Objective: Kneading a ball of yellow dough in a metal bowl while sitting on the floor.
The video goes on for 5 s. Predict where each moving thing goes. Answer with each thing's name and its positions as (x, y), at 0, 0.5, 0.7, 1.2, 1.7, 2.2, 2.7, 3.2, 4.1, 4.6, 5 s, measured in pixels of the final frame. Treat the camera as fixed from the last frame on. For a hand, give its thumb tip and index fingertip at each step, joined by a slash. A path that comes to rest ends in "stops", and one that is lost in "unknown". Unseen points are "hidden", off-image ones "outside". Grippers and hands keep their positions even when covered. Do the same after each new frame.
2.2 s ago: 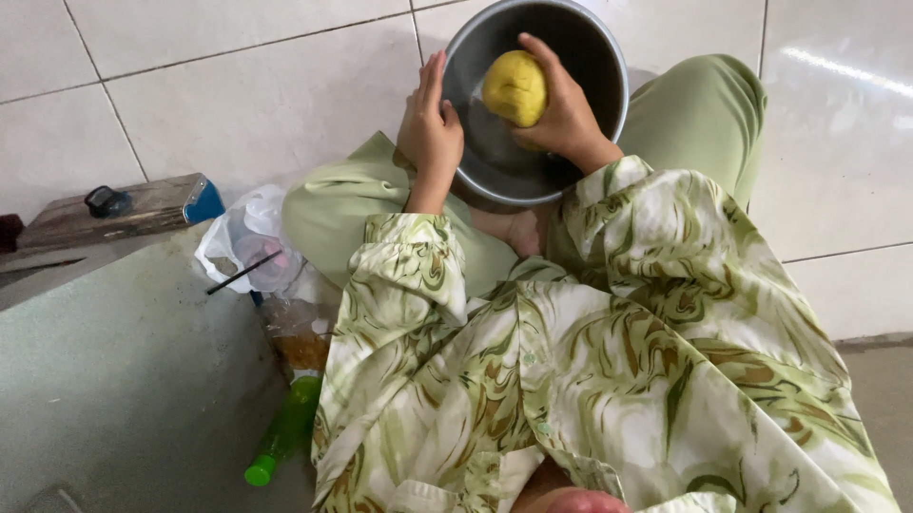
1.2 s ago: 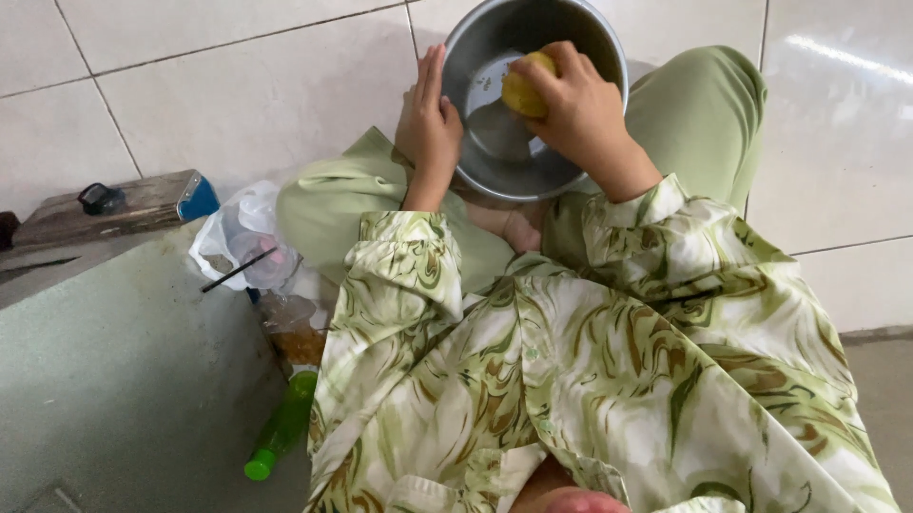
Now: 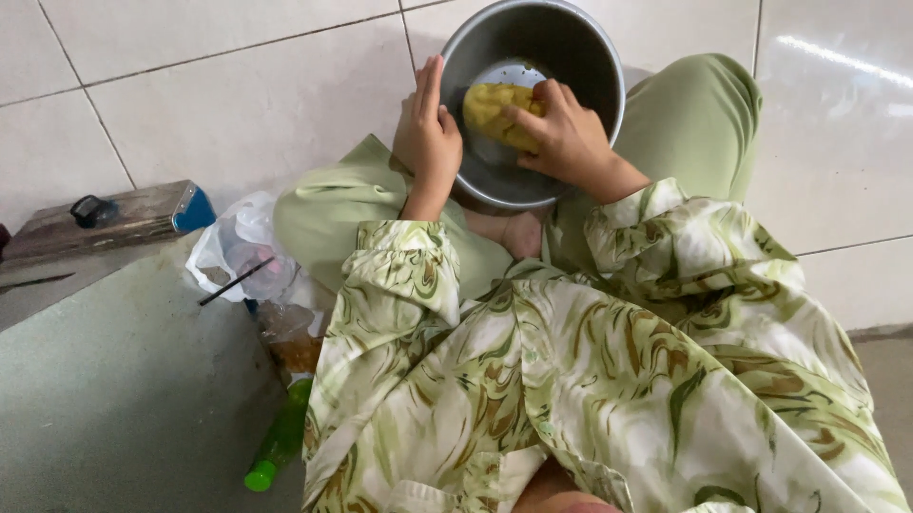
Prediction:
yellow dough ball: (504, 115) (500, 91) (507, 93) (510, 98) (533, 101) (523, 137) (526, 102) (512, 104) (503, 133) (523, 123) (515, 138)
right hand: (530, 154)/(505, 106) (510, 85)/(533, 78) (522, 75)/(542, 75) (506, 120)/(513, 58) (532, 128)/(558, 33) (522, 148)/(522, 109) (522, 77)/(538, 57) (510, 144)/(500, 117) (484, 161)/(473, 88) (523, 141)/(512, 79) (493, 156)/(500, 130)

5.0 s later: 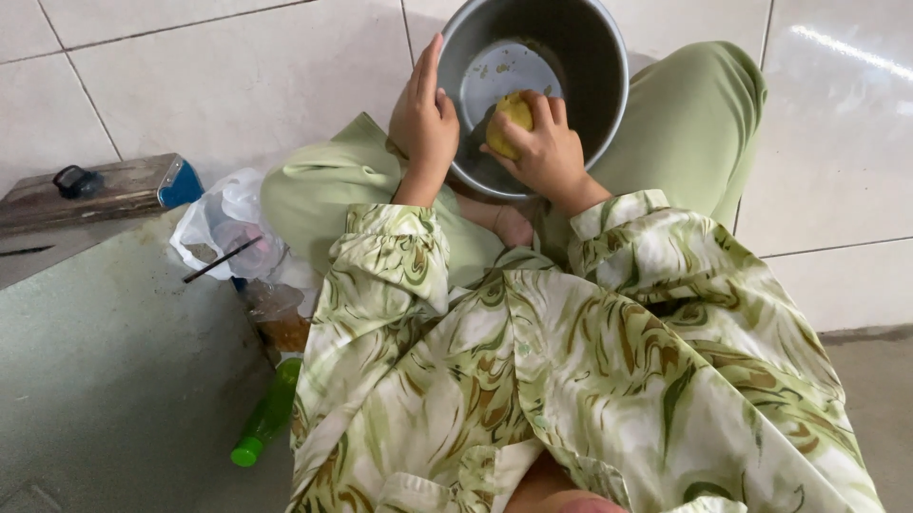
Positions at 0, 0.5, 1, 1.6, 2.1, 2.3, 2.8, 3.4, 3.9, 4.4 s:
yellow dough ball: (511, 124) (517, 79) (532, 91) (536, 92) (528, 96) (531, 105) (526, 131) (531, 101) stops
round metal bowl: (531, 94) (532, 96) (532, 91) (526, 91) (520, 97) stops
left hand: (438, 101)/(435, 42) (433, 104)/(433, 44) (481, 115)/(524, 53) (519, 107)/(518, 53) (556, 103)/(544, 79) (536, 79)/(534, 73) (529, 176)/(550, 109) (521, 148)/(522, 123) (527, 130)/(529, 75) (511, 155)/(527, 94)
right hand: (488, 142)/(495, 116) (515, 87)/(531, 57) (601, 59)/(623, 6) (603, 62)/(614, 17) (598, 71)/(605, 20) (597, 74)/(604, 24) (596, 76)/(605, 27) (595, 75)/(601, 23) (595, 70)/(599, 23) (600, 69)/(604, 17)

